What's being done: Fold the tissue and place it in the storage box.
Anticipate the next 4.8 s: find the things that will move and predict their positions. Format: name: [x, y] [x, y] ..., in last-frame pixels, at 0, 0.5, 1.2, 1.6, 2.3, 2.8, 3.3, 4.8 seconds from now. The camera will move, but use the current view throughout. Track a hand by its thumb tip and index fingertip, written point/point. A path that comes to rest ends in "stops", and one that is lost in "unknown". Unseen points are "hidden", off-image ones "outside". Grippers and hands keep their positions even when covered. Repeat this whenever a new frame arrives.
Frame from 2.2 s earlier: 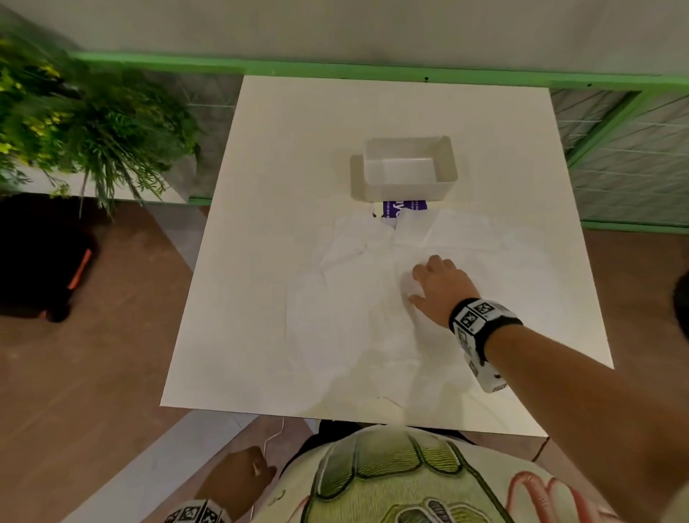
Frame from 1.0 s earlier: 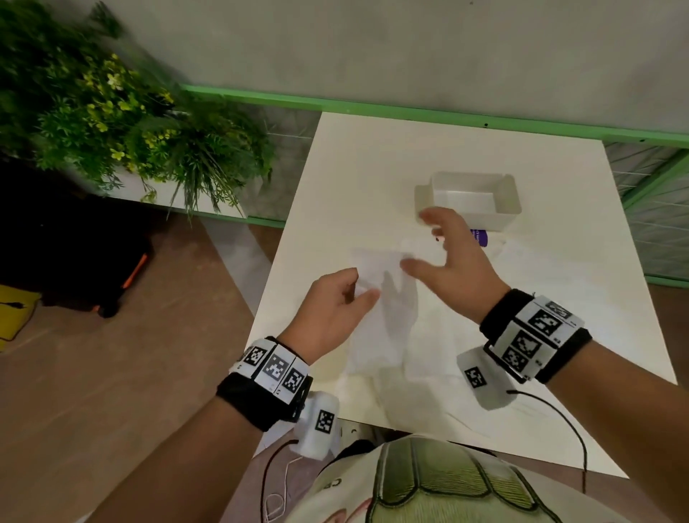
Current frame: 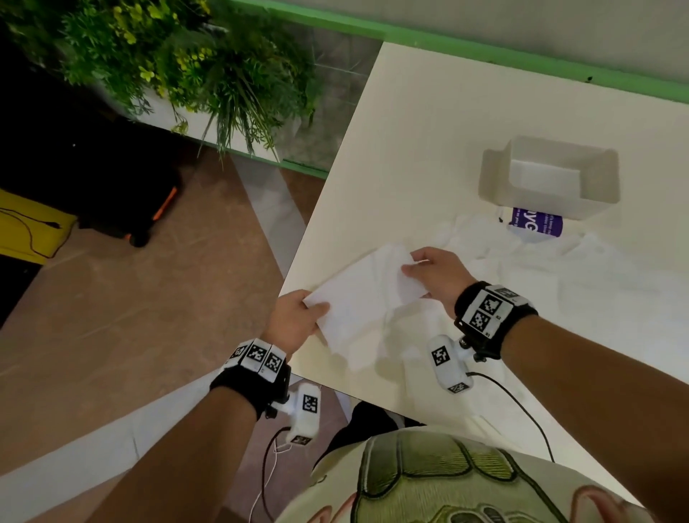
white tissue: [364, 293] [346, 280] [340, 288] [340, 288] [340, 288] hidden hidden hidden
white tissue: hidden [466, 308] [479, 317] [510, 331] [422, 344] [368, 312] [347, 277] [353, 279]
left hand: [323, 307]/[323, 308] [312, 282]/[295, 263] [384, 327]/[386, 307] [494, 364]/[477, 284] [408, 344]/[410, 321] [330, 321]/[336, 320] [314, 294]/[308, 288] [419, 341]/[418, 322]
right hand: [405, 267]/[405, 263] [463, 361]/[488, 349] [522, 340]/[528, 350] [528, 288]/[509, 293] [437, 303]/[443, 309] [400, 288]/[398, 287] [385, 261]/[391, 265] [534, 374]/[563, 382]

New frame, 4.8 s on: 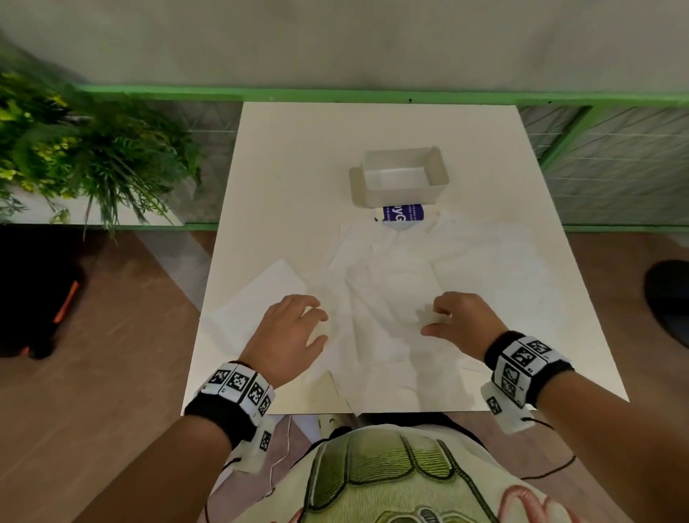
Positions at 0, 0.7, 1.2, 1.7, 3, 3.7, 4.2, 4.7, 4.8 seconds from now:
white tissue: [398, 293] [447, 293] [510, 266] [449, 296] [255, 301] stops
left hand: [323, 337]/[322, 322] [403, 319]/[401, 296] [494, 278]/[500, 262] [448, 305]/[439, 290] [209, 340]/[194, 332] [213, 328]/[213, 341] [221, 322]/[213, 334] [225, 332]/[211, 333] [220, 330]/[205, 332]
right hand: [425, 332]/[443, 329] [470, 285]/[479, 294] [533, 230]/[517, 245] [453, 273]/[464, 275] [287, 274]/[291, 261] [290, 290]/[288, 269] [353, 301]/[350, 283] [469, 318]/[465, 303] [463, 336]/[462, 315]

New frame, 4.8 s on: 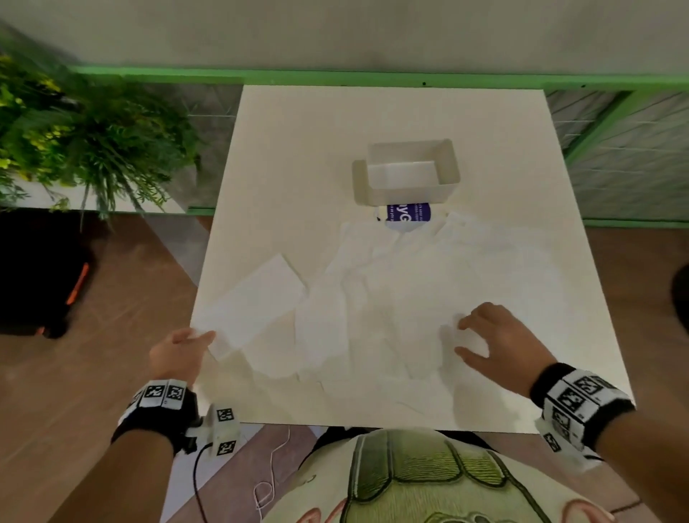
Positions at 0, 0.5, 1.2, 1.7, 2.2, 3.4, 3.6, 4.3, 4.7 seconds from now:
white tissue: [407, 302] [422, 301] [422, 300] [335, 332] [283, 353] [243, 305] [250, 303] stops
left hand: [210, 334]/[195, 334] [256, 338]/[251, 326] [407, 335]/[379, 272] [329, 343]/[323, 333] [255, 367]/[251, 366] [202, 339]/[205, 353] [223, 331]/[175, 307] [251, 337]/[219, 285] [318, 338]/[304, 299]
right hand: [462, 353]/[463, 330] [458, 339]/[445, 335] [408, 264]/[400, 279] [322, 333]/[333, 250] [304, 337]/[305, 325] [283, 284]/[289, 263] [289, 278]/[294, 251] [449, 355]/[445, 325] [454, 337]/[449, 337]

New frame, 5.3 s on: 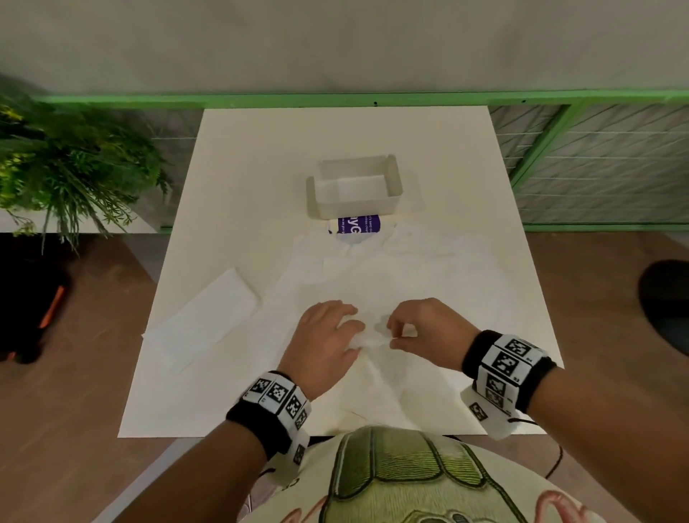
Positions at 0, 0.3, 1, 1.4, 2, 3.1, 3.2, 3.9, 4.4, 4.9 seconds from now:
white tissue: [374, 321] [371, 326] [356, 312] [324, 315] [256, 371] [196, 322] [198, 322] [196, 314] stops
white tissue: hidden hidden hidden hidden hidden hidden hidden [328, 335] [328, 335] [300, 302]
left hand: [357, 351]/[360, 329] [342, 348]/[352, 338] [322, 293]/[329, 282] [292, 329]/[286, 297] [217, 386]/[219, 386] [152, 348]/[142, 348] [150, 352]/[141, 351] [235, 356]/[234, 329] [315, 387]/[308, 369] [277, 306]/[291, 300]
right hand: [390, 344]/[398, 339] [393, 348]/[400, 344] [366, 327]/[361, 296] [302, 291]/[301, 254] [252, 371]/[259, 359] [237, 289]/[233, 270] [239, 288]/[236, 267] [412, 325]/[409, 318] [411, 375]/[401, 344] [364, 345]/[354, 301]

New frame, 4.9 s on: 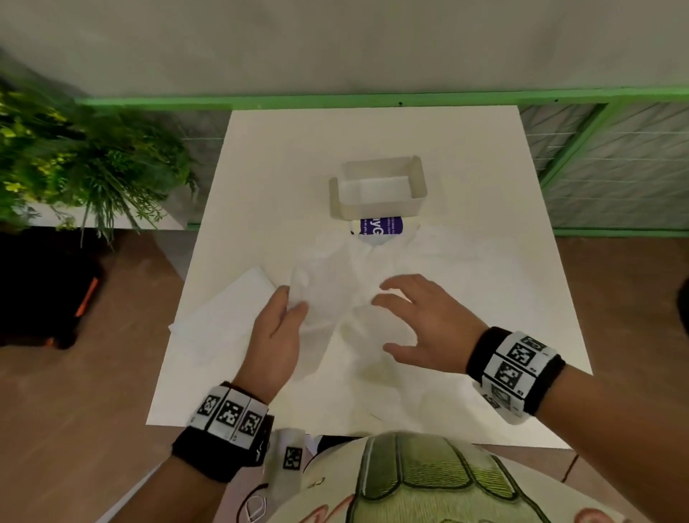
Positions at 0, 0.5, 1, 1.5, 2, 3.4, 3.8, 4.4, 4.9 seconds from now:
white tissue: [323, 302] [263, 335] [228, 363] [229, 348] [227, 315] stops
left hand: [301, 306]/[314, 300] [214, 297]/[225, 288] [172, 359]/[172, 347] [180, 357]/[181, 356] [182, 325]/[161, 313] [240, 357]/[236, 321] [330, 380]/[336, 355] [376, 401]/[373, 396] [375, 382]/[369, 379]
right hand: [386, 348]/[377, 303] [306, 325]/[296, 307] [243, 335]/[251, 335] [253, 332]/[253, 323] [257, 295]/[260, 289] [377, 350]/[372, 347] [415, 404]/[414, 349] [433, 374]/[421, 362] [410, 399]/[388, 341]

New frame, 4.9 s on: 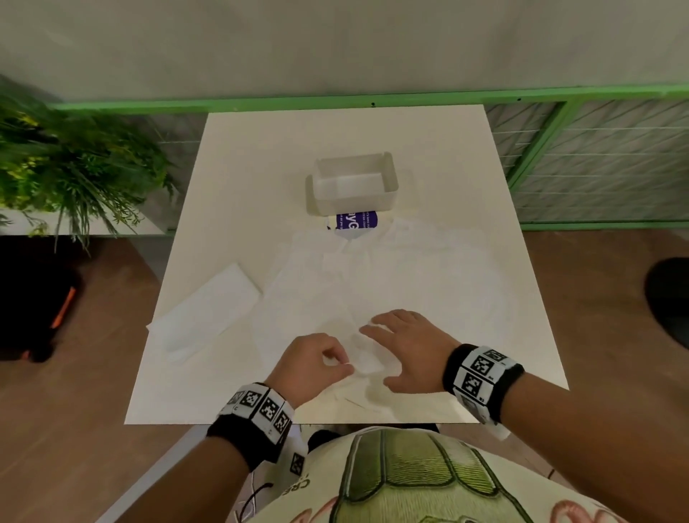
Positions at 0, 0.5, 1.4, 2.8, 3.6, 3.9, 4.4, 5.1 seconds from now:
white tissue: [355, 340] [360, 300] [271, 325] [204, 311] [204, 311] [204, 311] [204, 311] hidden
white tissue: hidden hidden hidden hidden [288, 324] [288, 324] [303, 313] [266, 303]
left hand: [351, 367]/[344, 364] [281, 293]/[273, 275] [234, 332]/[236, 335] [199, 351]/[152, 312] [241, 366]/[240, 352] [287, 376]/[280, 368] [286, 326]/[286, 331] [225, 272]/[222, 283]
right hand: [384, 381]/[363, 327] [344, 287]/[337, 279] [244, 345]/[248, 322] [244, 292]/[240, 277] [346, 405]/[334, 374] [345, 379]/[332, 356] [334, 354]/[333, 308] [324, 279]/[311, 271]

